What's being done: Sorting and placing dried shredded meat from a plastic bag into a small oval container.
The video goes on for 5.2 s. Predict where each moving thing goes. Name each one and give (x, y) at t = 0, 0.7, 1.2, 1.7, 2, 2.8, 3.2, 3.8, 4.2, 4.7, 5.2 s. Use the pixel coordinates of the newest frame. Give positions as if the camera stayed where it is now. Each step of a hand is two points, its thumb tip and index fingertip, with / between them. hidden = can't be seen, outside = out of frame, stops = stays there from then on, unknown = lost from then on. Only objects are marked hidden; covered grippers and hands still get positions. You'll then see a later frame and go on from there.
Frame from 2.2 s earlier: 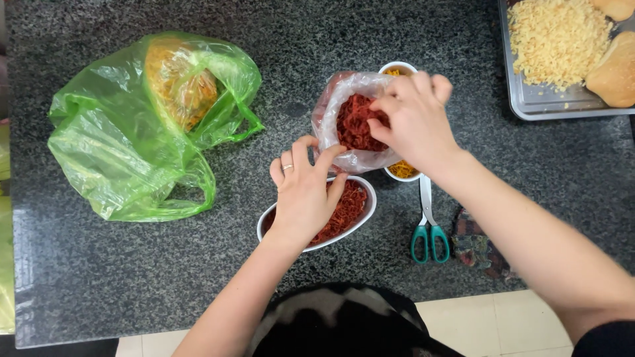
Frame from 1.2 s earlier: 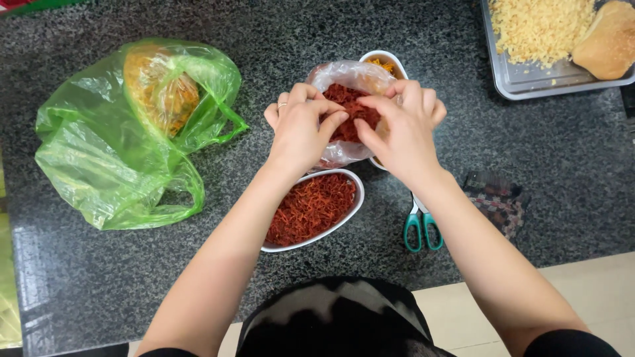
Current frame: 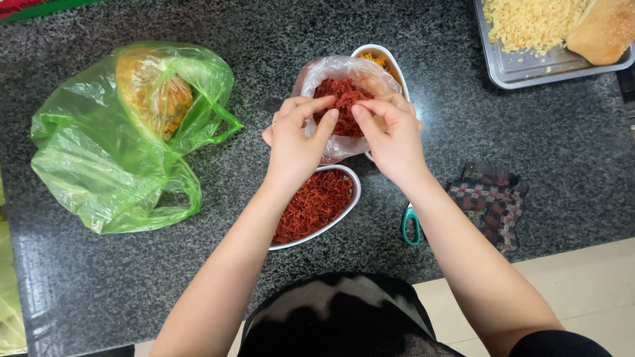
pinch of red dried shredded meat: (345, 102) (350, 122) (308, 189) (312, 216) (309, 224) (309, 229) (302, 230) (299, 240) (302, 226) (294, 229) (299, 232)
left hand: (336, 111)/(334, 97) (338, 128)/(341, 121) (303, 193)/(307, 189) (300, 223)/(294, 225) (301, 234)/(299, 225) (294, 237)/(289, 232) (291, 236)/(296, 230) (297, 246)/(297, 241) (289, 238)/(290, 230) (283, 228)/(285, 215) (292, 234)/(296, 226)
right hand: (354, 110)/(354, 107) (360, 129)/(360, 121) (314, 199)/(308, 197) (324, 216)/(318, 212) (318, 226)/(310, 225) (318, 225)/(316, 218) (311, 234)/(307, 229) (303, 243)/(300, 238) (321, 223)/(314, 218) (299, 241)/(296, 232) (305, 238)/(304, 234)

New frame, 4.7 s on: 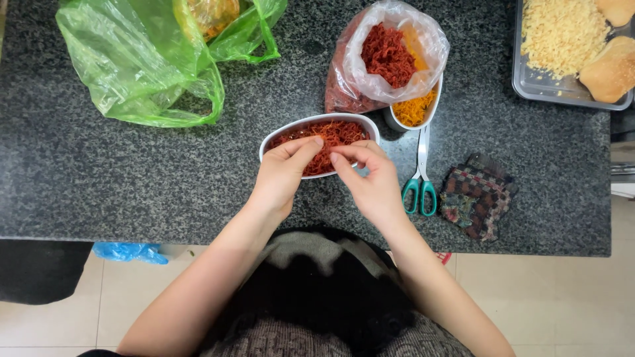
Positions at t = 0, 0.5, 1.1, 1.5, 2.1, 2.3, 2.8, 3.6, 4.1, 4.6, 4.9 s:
left hand: (318, 143)/(318, 138) (327, 148)/(329, 147) (327, 155)/(328, 152) (329, 156)/(329, 157) (327, 160)/(325, 158) (328, 163)/(327, 159) (328, 161)/(327, 160) (331, 156)/(329, 154) (320, 152)/(321, 151) (329, 155)/(330, 149) (333, 157)/(330, 154)
right hand: (331, 158)/(331, 149) (337, 157)/(337, 153) (335, 157)/(337, 150) (335, 158)/(338, 154) (339, 155)/(336, 145) (339, 155)/(339, 147) (340, 153)/(338, 145) (337, 158)/(336, 152) (348, 147)/(346, 141) (337, 158)/(336, 151) (335, 159)/(335, 155)

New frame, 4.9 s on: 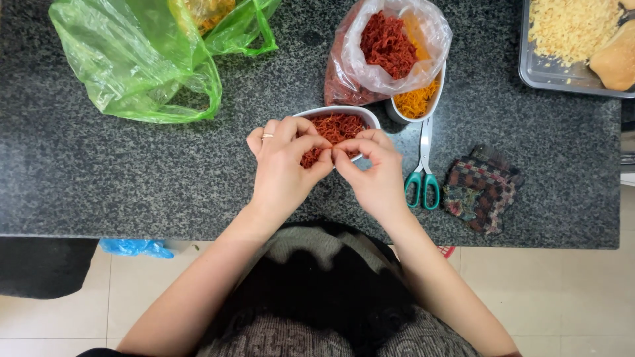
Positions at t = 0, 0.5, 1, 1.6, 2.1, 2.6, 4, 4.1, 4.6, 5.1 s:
pinch of red dried shredded meat: hidden hidden hidden hidden hidden (410, 8) (331, 137) (332, 138) (327, 136) (327, 137)
left hand: (332, 152)/(329, 148) (320, 144)/(320, 142) (311, 145)/(306, 144) (298, 149)/(301, 145) (299, 146)/(302, 138) (302, 141)/(302, 134) (317, 146)/(320, 144) (319, 149)/(321, 145) (311, 149)/(314, 141) (314, 143)/(318, 136)
right hand: (335, 154)/(334, 149) (351, 136)/(348, 135) (352, 139)/(351, 133) (359, 139)/(352, 133) (401, 47)/(403, 36) (412, 14)/(419, 10) (343, 129)/(343, 131) (344, 130)/(344, 134) (342, 133)/(340, 134) (332, 138)/(333, 138)

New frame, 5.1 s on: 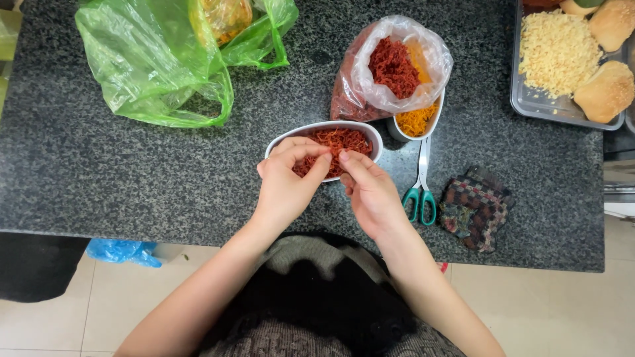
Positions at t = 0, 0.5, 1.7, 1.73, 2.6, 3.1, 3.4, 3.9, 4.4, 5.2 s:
clump of red dried shredded meat: hidden hidden hidden hidden hidden hidden (376, 68) (409, 60) (403, 63) (420, 81)
left hand: (325, 157)/(328, 151) (318, 156)/(324, 155) (325, 164)/(324, 159) (325, 164)/(325, 158) (308, 155)/(314, 158) (306, 161)/(311, 156) (303, 156)/(308, 154) (311, 164)/(315, 160) (354, 120)/(359, 106) (381, 98)/(374, 83)
right hand: (342, 153)/(342, 154) (345, 158)/(344, 162) (333, 163)/(333, 157) (332, 164)/(333, 158) (348, 155)/(348, 152) (393, 70)/(393, 63) (382, 73)/(381, 63) (421, 62)/(425, 60) (411, 63)/(415, 65) (433, 77)/(432, 79)

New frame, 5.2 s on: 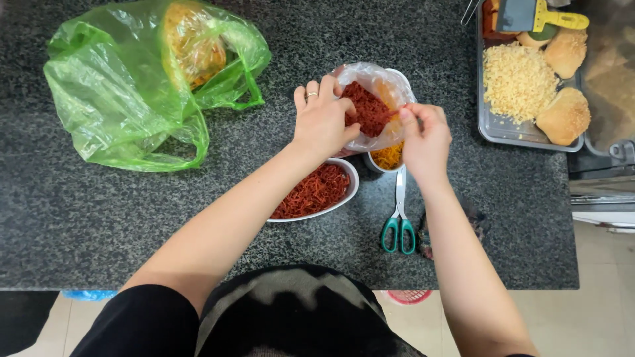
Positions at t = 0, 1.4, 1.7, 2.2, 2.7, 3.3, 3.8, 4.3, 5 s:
clump of red dried shredded meat: (391, 114) (314, 190) (308, 190) (308, 196) (310, 201) (311, 202) (308, 201) (304, 197) (319, 206)
left hand: (356, 130)/(348, 116) (291, 192)/(296, 188) (290, 192)/(293, 186) (300, 199)/(305, 195) (302, 206)/(303, 206) (301, 209)/(303, 209) (294, 206)/(301, 208) (293, 200)/(297, 200) (285, 191)/(288, 195)
right hand: (402, 111)/(402, 112) (335, 190)/(332, 191) (328, 195)/(333, 194) (315, 195)/(315, 192) (311, 207)/(313, 203) (317, 206)/(314, 208) (314, 198)/(309, 200) (310, 207)/(309, 200) (321, 208)/(322, 203)

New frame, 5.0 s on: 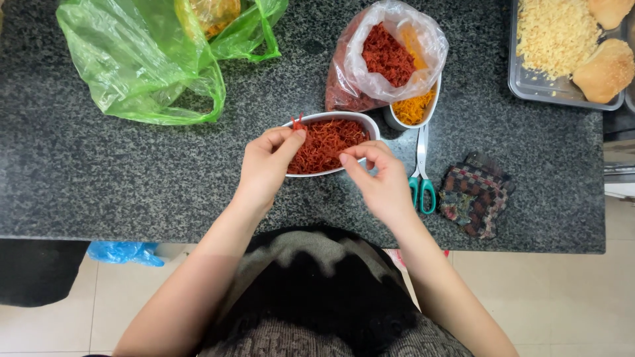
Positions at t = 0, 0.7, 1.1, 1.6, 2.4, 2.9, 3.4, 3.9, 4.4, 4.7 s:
clump of red dried shredded meat: (339, 156) (383, 141) (388, 131) (341, 142) (336, 145) (330, 145) (329, 146) (324, 148) (320, 150) (322, 142)
left hand: (304, 139)/(308, 144) (386, 70)/(373, 69) (366, 110)/(361, 111) (336, 147)/(336, 145) (322, 150)/(323, 150) (315, 149)/(315, 141) (323, 152)/(324, 149) (322, 153)/(322, 155) (316, 157)/(313, 159) (303, 147)/(307, 146)
right hand: (342, 157)/(342, 153) (393, 146)/(387, 147) (395, 133)/(389, 136) (347, 152)/(346, 148) (348, 147)/(349, 146) (341, 145)/(336, 144) (331, 152)/(329, 145) (328, 153)/(325, 149) (324, 150)/(322, 147) (336, 145)/(334, 142)

